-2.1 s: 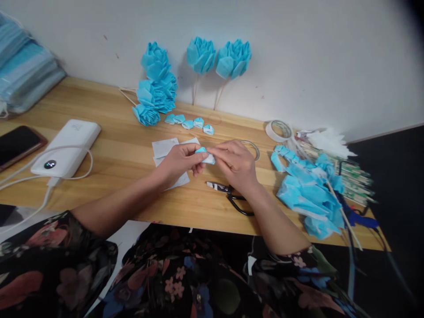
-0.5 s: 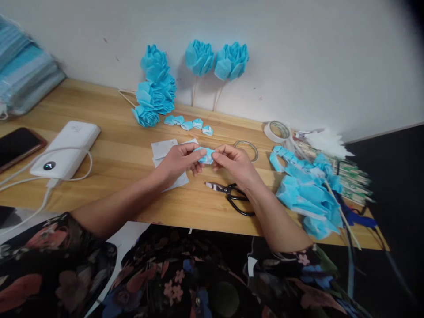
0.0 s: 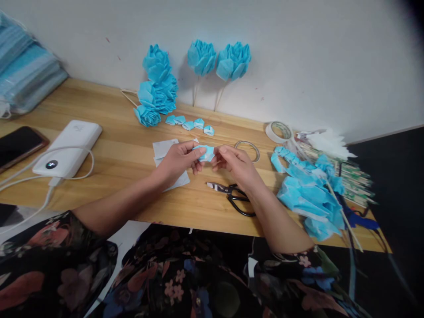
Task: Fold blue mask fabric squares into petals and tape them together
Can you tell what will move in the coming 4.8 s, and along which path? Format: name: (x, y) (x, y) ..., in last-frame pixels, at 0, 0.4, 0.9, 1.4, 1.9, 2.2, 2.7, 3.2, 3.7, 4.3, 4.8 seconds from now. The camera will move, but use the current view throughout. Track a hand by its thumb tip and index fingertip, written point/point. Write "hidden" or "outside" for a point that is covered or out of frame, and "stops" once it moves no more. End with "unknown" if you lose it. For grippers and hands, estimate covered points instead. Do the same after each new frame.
right hand: (218, 146)/(212, 156) (202, 163)/(210, 155) (206, 160)/(205, 161) (208, 157)/(213, 137) (208, 157)/(210, 137) (212, 152)/(214, 151) (211, 156)/(211, 159) (209, 156)/(210, 139) (209, 157)/(209, 143) (213, 153)/(212, 140) (212, 154)/(210, 142)

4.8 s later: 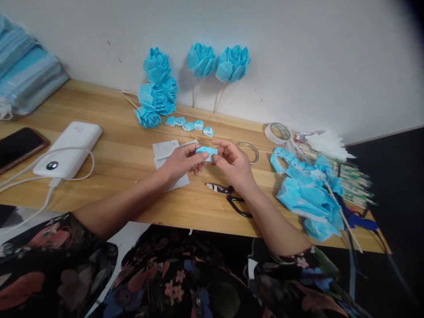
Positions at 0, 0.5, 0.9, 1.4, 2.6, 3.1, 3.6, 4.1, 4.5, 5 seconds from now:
left hand: (212, 155)/(206, 159) (207, 157)/(203, 160) (205, 153)/(200, 155) (207, 155)/(201, 157) (206, 159)/(204, 162) (206, 161)/(203, 164) (206, 162)/(203, 165) (206, 161)/(202, 164) (206, 161)/(203, 164) (203, 154)/(202, 160)
right hand: (212, 156)/(209, 143) (209, 156)/(207, 145) (227, 146)/(224, 141) (218, 192)/(215, 189) (230, 176)/(228, 178) (225, 157)/(221, 162) (216, 161)/(212, 165) (215, 161)/(211, 165) (212, 163)/(206, 162) (207, 166)/(201, 161)

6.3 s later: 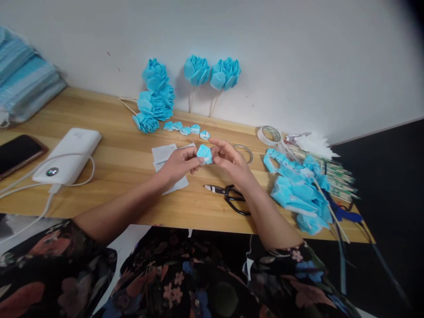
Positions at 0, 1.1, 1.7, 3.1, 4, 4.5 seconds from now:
left hand: (205, 161)/(200, 163) (204, 159)/(199, 162) (206, 162)/(201, 168) (208, 163)/(203, 172) (206, 159)/(201, 169) (209, 164)/(205, 165)
right hand: (211, 158)/(207, 142) (218, 193)/(213, 189) (219, 186)/(216, 190) (218, 160)/(211, 161) (214, 165)/(204, 157) (210, 162)/(207, 148)

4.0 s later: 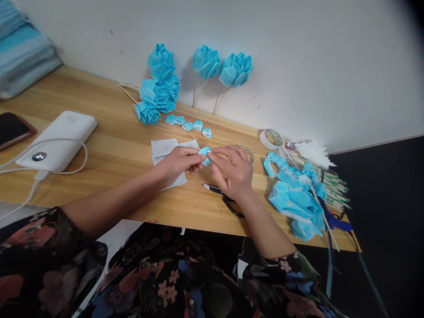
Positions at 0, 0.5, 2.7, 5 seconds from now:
folded blue fabric petal: (205, 155) (209, 158) (207, 151) (219, 137)
left hand: (208, 157)/(202, 167) (211, 163)/(206, 164) (202, 147)/(198, 154) outside
right hand: (216, 164)/(207, 155) (213, 161)/(210, 146) (226, 269)/(217, 274) (204, 158)/(196, 151)

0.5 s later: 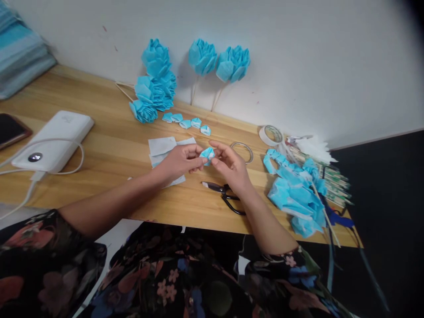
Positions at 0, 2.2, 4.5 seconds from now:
folded blue fabric petal: (207, 155) (206, 149) (218, 135)
left hand: (209, 161)/(204, 161) (200, 145)/(196, 152) outside
right hand: (210, 158)/(208, 144) (224, 268)/(214, 273) (203, 156)/(194, 149)

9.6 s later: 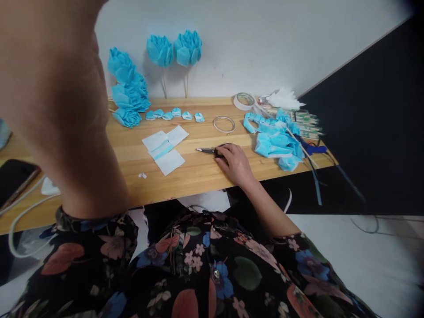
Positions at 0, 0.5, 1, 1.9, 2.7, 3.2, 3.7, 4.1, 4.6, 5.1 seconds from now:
mask fabric square: (177, 135) (177, 135) (177, 135) (186, 123) (187, 122) (189, 117) (197, 110) (199, 107) (199, 107) (199, 104)
small stack of mask fabric squares: (163, 152) (163, 152) (163, 152) (163, 152) (172, 160) (173, 159) (171, 154) (153, 136) (167, 146) (173, 150)
right hand: (217, 158)/(214, 149) (210, 144)/(206, 135) (186, 136)/(183, 138) (196, 121)/(192, 121) (198, 119)/(193, 119) (200, 117)/(194, 116) (207, 110)/(200, 109) stops

